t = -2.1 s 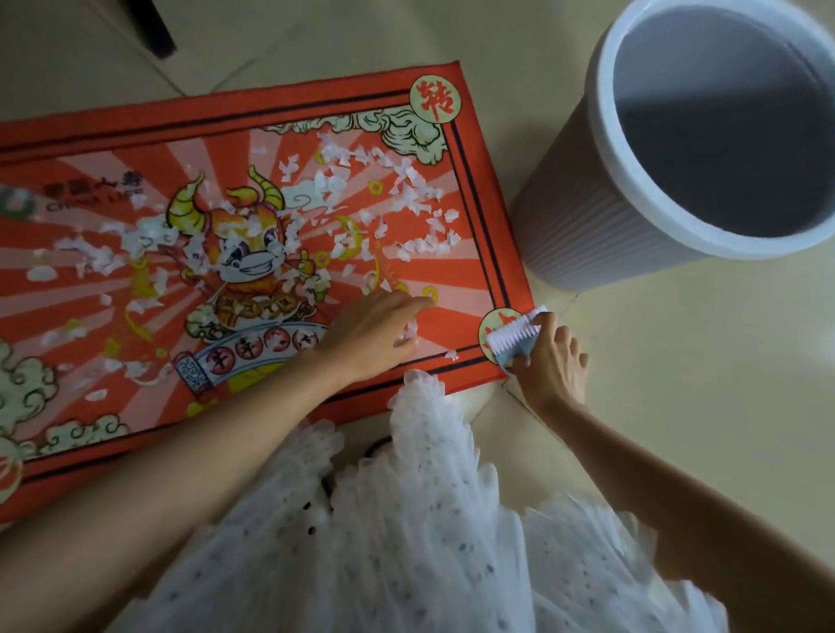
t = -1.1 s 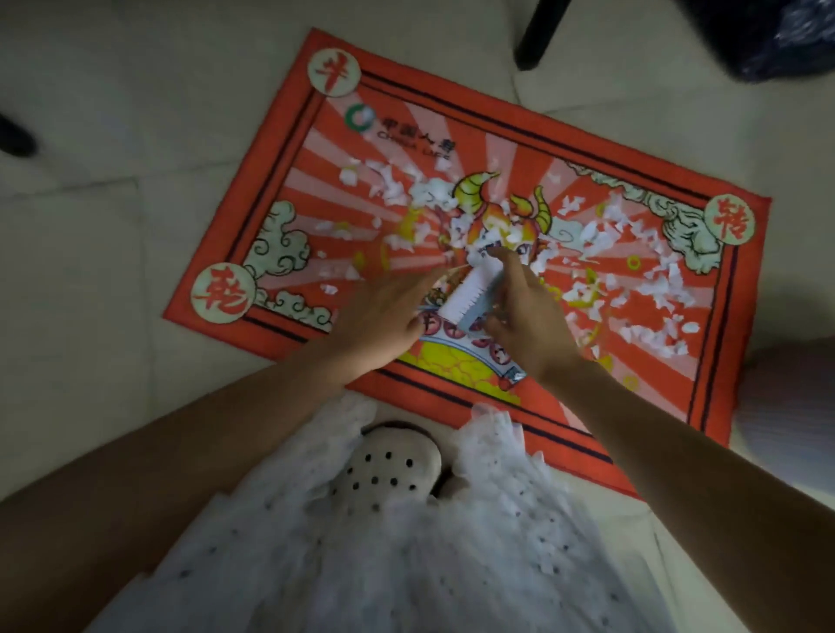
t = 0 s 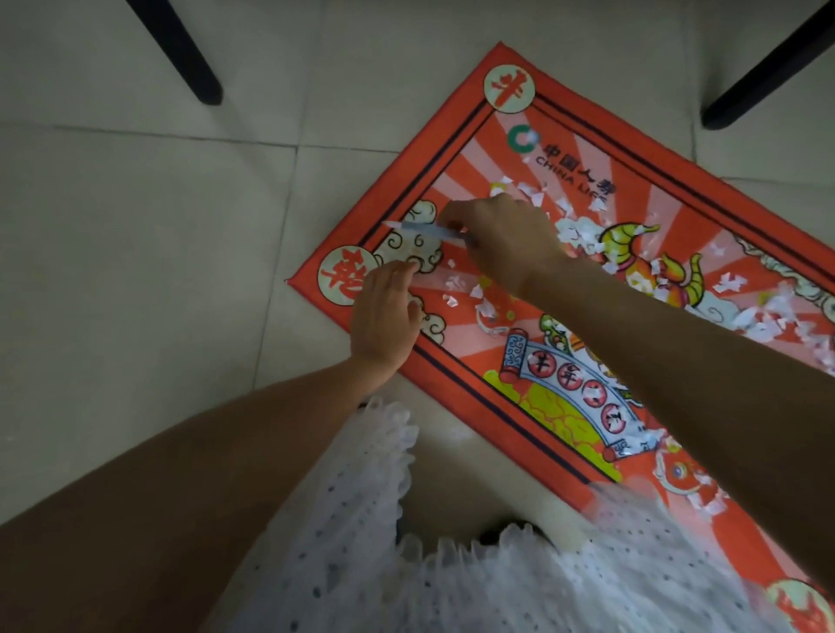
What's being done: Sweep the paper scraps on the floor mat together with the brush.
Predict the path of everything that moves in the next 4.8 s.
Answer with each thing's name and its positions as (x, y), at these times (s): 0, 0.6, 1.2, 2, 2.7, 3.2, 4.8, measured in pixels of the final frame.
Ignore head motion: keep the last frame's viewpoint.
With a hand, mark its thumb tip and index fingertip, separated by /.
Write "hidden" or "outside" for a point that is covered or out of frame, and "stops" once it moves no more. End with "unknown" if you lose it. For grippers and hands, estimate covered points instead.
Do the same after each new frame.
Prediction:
small blue-and-white scrub brush: (425, 231) (402, 242) (439, 243) (541, 264) (449, 275) (545, 278) (548, 294)
white paper scraps: (646, 274) (646, 274) (646, 274) (640, 340) (648, 296) (656, 354) (604, 242)
left hand: (409, 299)/(411, 264) (365, 311)/(347, 283) (408, 295)/(410, 248) (433, 305)/(432, 261) (439, 331)/(420, 250) (470, 345)/(462, 262) (505, 355)/(516, 272)
right hand: (485, 228)/(452, 222) (440, 243)/(399, 229) (465, 240)/(442, 227) (575, 258)/(534, 250) (489, 285)/(451, 269) (596, 281)/(546, 273) (587, 310)/(547, 289)

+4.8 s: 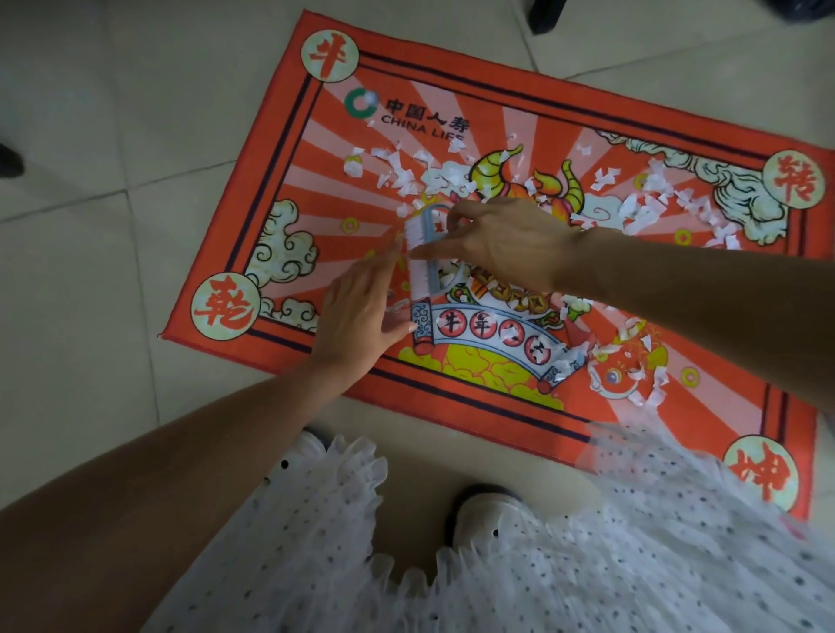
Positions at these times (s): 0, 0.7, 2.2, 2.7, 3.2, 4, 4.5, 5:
small blue-and-white scrub brush: (425, 252) (474, 244) (329, 110) (377, 146) (428, 184) (356, 105) (393, 140) (430, 174)
white paper scraps: (457, 180) (459, 183) (488, 223) (495, 221) (503, 220) (493, 219) (498, 221) (504, 223)
left hand: (415, 327)/(391, 241) (421, 323)/(403, 242) (355, 223)/(319, 173) unknown
right hand: (468, 254)/(423, 247) (516, 234)/(470, 230) (369, 118)/(332, 101) unknown

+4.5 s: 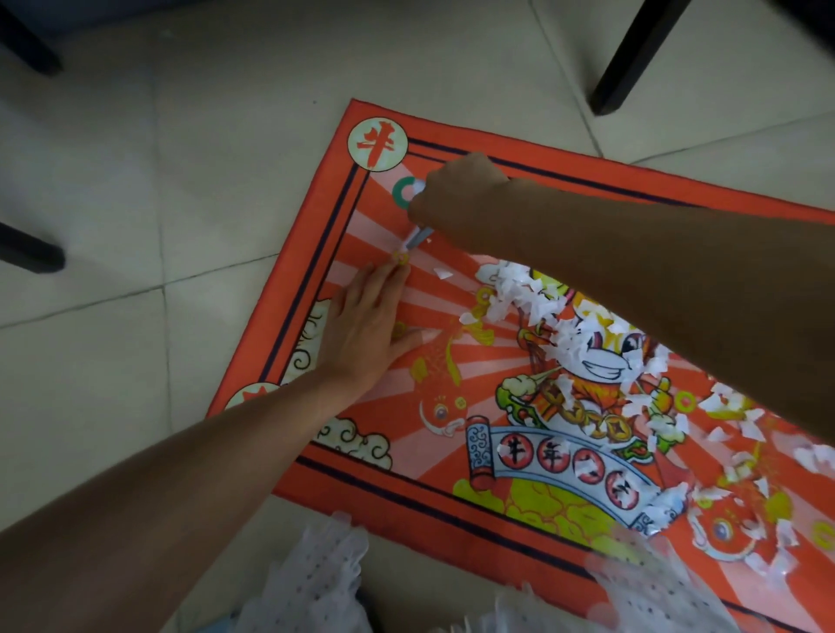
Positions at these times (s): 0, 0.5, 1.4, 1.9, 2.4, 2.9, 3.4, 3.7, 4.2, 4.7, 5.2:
small blue-and-white scrub brush: (450, 246) (493, 285) (470, 255) (524, 304) (477, 296) (520, 304) (541, 311) (564, 309) (512, 259) (518, 285) (517, 270)
white paper scraps: (573, 338) (581, 344) (583, 358) (586, 352) (600, 391) (600, 379) (590, 367) (600, 353) (574, 342) (574, 342) (588, 342)

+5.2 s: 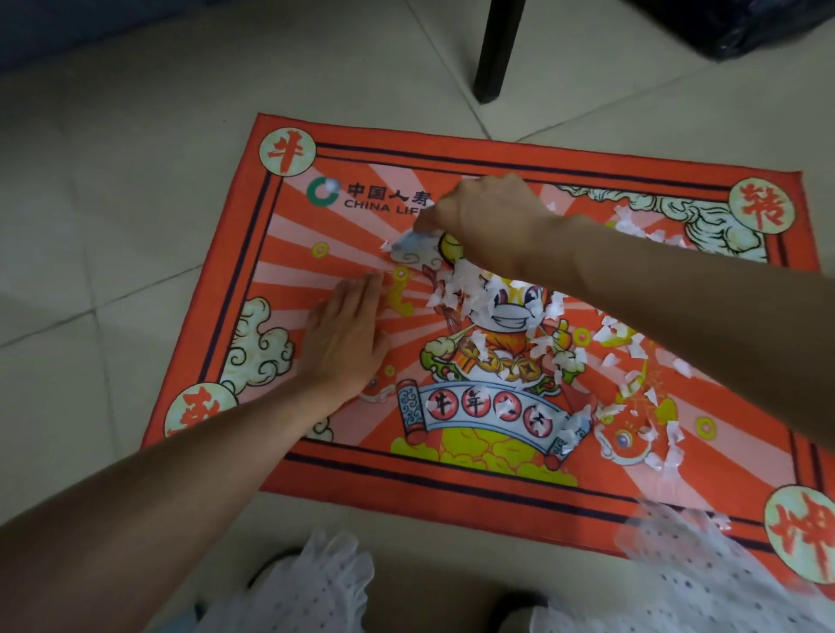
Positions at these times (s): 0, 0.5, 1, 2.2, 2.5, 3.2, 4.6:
small blue-and-white scrub brush: (410, 240) (381, 249) (448, 267) (463, 260) (465, 248) (449, 254) (503, 237)
left hand: (383, 327)/(373, 268) (383, 328)/(368, 272) (392, 327)/(390, 264) (386, 313)/(398, 262) (384, 311)/(401, 264) (386, 313)/(402, 268) (392, 312)/(410, 261)
right hand: (472, 213)/(412, 205) (408, 232)/(392, 222) (502, 247)/(457, 246) (492, 221)/(460, 219) (506, 216)/(454, 213) (464, 214)/(433, 210) (548, 216)/(499, 213)

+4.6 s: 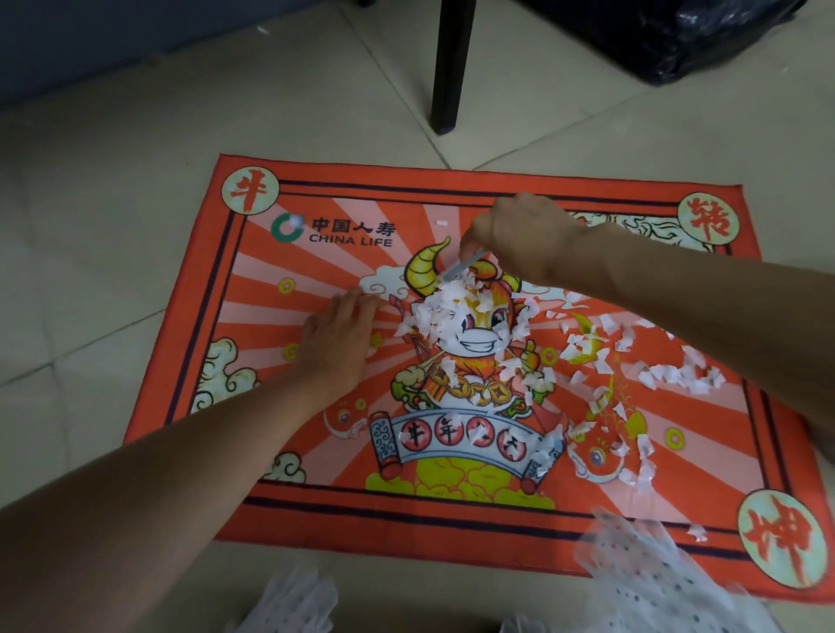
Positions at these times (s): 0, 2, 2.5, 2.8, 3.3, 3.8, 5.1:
small blue-and-white scrub brush: (462, 265) (467, 306) (386, 426) (392, 428) (400, 424) (441, 379) (461, 356)
white paper scraps: (450, 308) (459, 332) (462, 314) (453, 316) (463, 316) (490, 378) (484, 343)
left hand: (361, 343)/(376, 291) (399, 413)/(378, 343) unknown
right hand: (502, 243)/(457, 242) (536, 274)/(453, 268) (420, 387)/(385, 413) (418, 398)/(402, 405) (421, 364)/(387, 342) (462, 323)/(410, 307) (470, 304)/(450, 272)

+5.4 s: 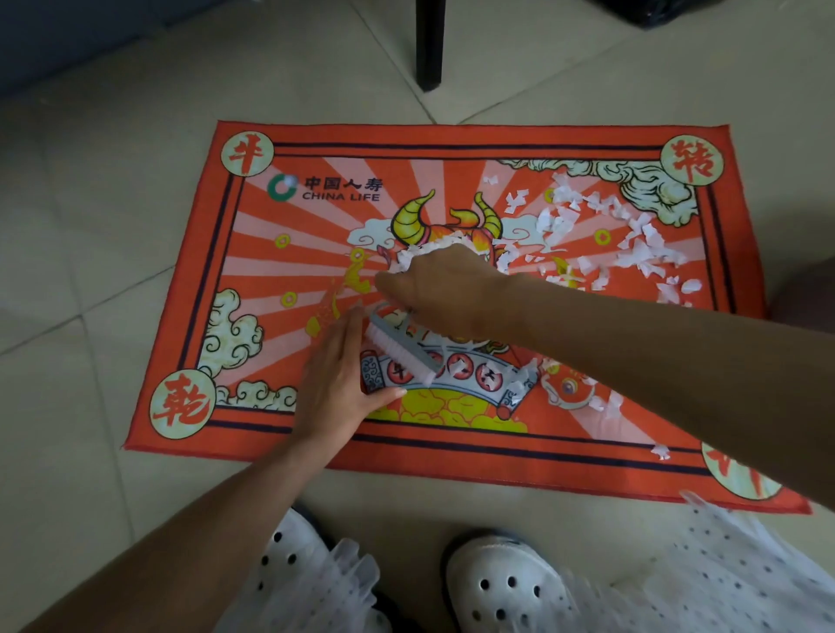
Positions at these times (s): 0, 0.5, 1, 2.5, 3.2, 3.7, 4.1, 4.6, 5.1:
small blue-and-white scrub brush: (401, 346) (440, 282) (439, 297) (438, 261) (392, 256) (434, 247) (430, 245) (425, 243) (413, 260)
white paper scraps: (444, 248) (459, 269) (458, 284) (464, 281) (452, 285) (470, 273) (467, 271) (464, 269) (457, 283)
left hand: (404, 389)/(361, 308) (416, 386)/(367, 298) (417, 383)/(368, 299) (424, 376)/(388, 295) (422, 372)/(371, 306) (425, 373)/(385, 300) unknown
right hand: (410, 291)/(380, 269) (455, 238)/(442, 215) (455, 246)/(435, 230) (480, 222)/(457, 207) (446, 229)/(411, 216) (489, 208)/(452, 190) unknown

